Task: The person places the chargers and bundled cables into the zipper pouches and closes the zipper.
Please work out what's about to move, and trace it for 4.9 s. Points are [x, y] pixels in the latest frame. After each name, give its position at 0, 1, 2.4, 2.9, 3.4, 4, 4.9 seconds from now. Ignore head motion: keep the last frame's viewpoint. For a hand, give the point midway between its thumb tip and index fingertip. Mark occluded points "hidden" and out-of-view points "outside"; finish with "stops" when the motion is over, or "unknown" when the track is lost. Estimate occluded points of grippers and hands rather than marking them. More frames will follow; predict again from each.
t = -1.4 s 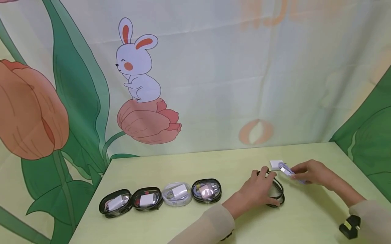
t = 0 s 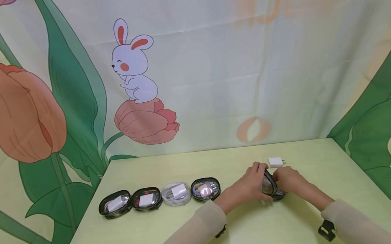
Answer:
bundled light purple cable: [279, 192] hidden [271, 192] stops
right hand: [262, 179] [263, 181] [264, 157] [260, 158] stops

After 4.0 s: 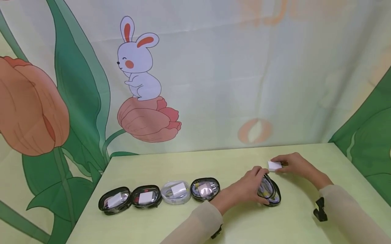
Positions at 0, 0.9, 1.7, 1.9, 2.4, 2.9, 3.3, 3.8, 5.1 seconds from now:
black zipper pouch with clear lid: [268, 190] [268, 191] [268, 190] [268, 189] [267, 190] [267, 189] [267, 189] [267, 189] [261, 187]
white wall charger: [275, 166] [274, 165] [276, 171] [275, 173] [273, 182] [269, 186] [267, 187] [269, 187] [263, 185]
right hand: [260, 162] [261, 161] [262, 167] [261, 169] [258, 176] [255, 180] [261, 176] [264, 171] [255, 172]

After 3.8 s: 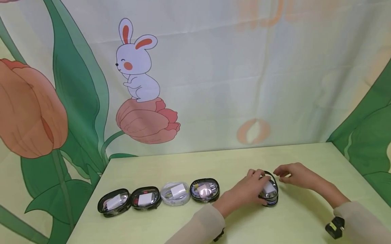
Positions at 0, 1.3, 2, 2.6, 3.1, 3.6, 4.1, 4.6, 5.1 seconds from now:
black zipper pouch with clear lid: [266, 189] [260, 187] [259, 187] [257, 187] [257, 187] [257, 185] stops
white wall charger: [268, 188] [262, 185] [260, 183] [259, 185] [260, 185] [258, 182] hidden hidden hidden
left hand: [256, 182] [250, 180] [247, 184] [246, 185] [246, 184] [246, 181] [246, 185] [246, 183] [248, 182]
right hand: [263, 171] [255, 173] [255, 173] [259, 177] [261, 186] [256, 187] [253, 174] [256, 180] [255, 190]

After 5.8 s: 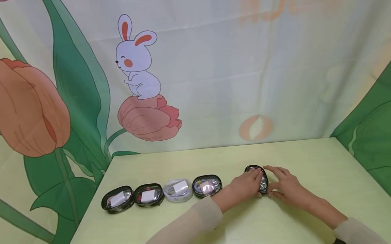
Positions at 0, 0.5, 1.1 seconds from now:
left hand: [249, 177] [244, 173] [243, 172]
right hand: [256, 187] [256, 173] [256, 178]

